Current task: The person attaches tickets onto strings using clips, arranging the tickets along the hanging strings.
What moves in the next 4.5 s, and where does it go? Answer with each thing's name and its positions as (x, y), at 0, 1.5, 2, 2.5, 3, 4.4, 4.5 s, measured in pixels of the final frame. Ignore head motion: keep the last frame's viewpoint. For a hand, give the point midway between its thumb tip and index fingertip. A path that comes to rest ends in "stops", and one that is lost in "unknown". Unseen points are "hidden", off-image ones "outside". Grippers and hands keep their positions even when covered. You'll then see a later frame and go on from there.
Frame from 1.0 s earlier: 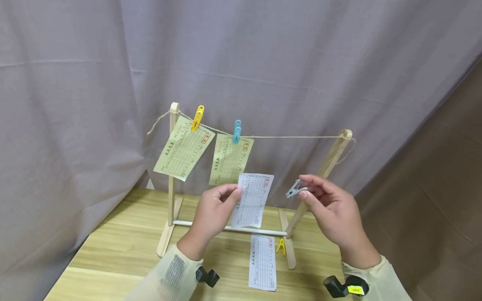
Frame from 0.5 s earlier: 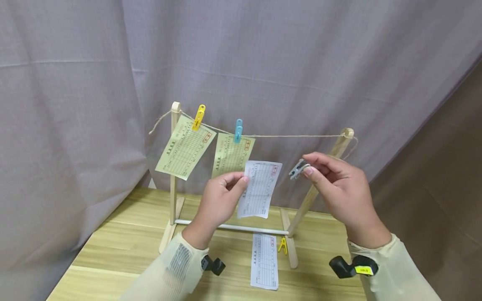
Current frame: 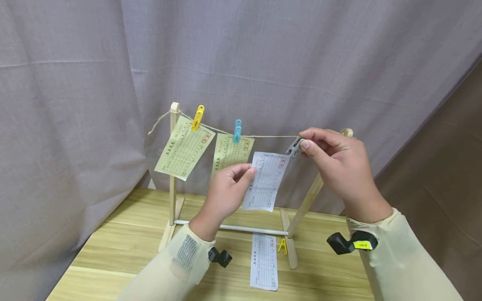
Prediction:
white paper ticket: (266, 181) (271, 174) (268, 175) (264, 175) (266, 173) (268, 168) (268, 168)
grey clip: (295, 147) (282, 135) (278, 139) (274, 141) stops
left hand: (264, 169) (269, 160) (268, 160) (265, 159) (266, 158) (252, 185) (253, 191)
right hand: (307, 141) (291, 126) (289, 131) (284, 135) (285, 132) (309, 187) (308, 193)

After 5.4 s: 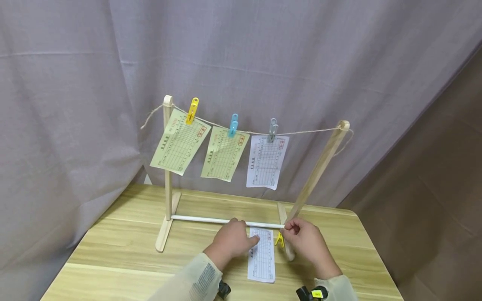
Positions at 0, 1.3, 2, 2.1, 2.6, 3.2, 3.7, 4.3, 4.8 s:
white paper ticket: (262, 255) (256, 257) (255, 257) (254, 257) (253, 259) (249, 253) (248, 246) (250, 222) (259, 218)
yellow clip: (279, 239) (279, 238) (278, 240) (277, 241) (277, 244) (278, 244) (280, 239) (286, 230) (303, 208)
left hand: (259, 234) (254, 254) (253, 246) (253, 247) (252, 249) (245, 239) (253, 240) (254, 219) (266, 212)
right hand: (291, 230) (288, 244) (287, 245) (287, 246) (286, 247) (289, 245) (290, 235) (297, 225) (315, 205)

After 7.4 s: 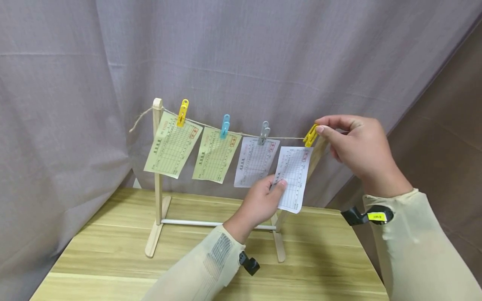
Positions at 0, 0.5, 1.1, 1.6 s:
left hand: (295, 180) (295, 177) (294, 175) (294, 169)
right hand: (324, 128) (318, 133) (315, 134) (314, 130)

